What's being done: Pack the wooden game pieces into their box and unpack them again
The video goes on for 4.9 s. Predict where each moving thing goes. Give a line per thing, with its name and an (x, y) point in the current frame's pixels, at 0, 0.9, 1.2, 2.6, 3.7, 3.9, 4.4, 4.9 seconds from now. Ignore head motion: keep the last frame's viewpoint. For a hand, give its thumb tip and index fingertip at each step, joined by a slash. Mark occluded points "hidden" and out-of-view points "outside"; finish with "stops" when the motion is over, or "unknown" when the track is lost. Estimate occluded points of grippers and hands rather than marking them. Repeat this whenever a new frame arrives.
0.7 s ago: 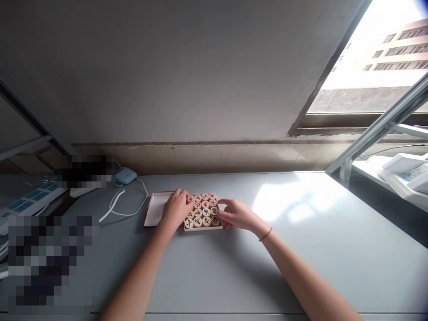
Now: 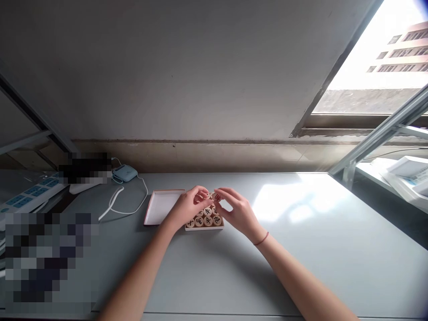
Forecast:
round wooden chess piece: (215, 196) (230, 193) (230, 192) (231, 192) (228, 180) stops
left hand: (211, 200)/(209, 196) (190, 195)/(188, 199) (190, 197)/(189, 200) (193, 187)/(195, 186) (191, 192)/(195, 193) (192, 193)/(195, 195) (195, 195)/(195, 200) (198, 195)/(200, 195)
right hand: (218, 201)/(212, 192) (228, 197)/(227, 190) (229, 197)/(227, 192) (230, 193)/(228, 193) (228, 183)/(228, 181) (229, 182)/(227, 179) (218, 188)/(217, 190) (215, 190)/(213, 194)

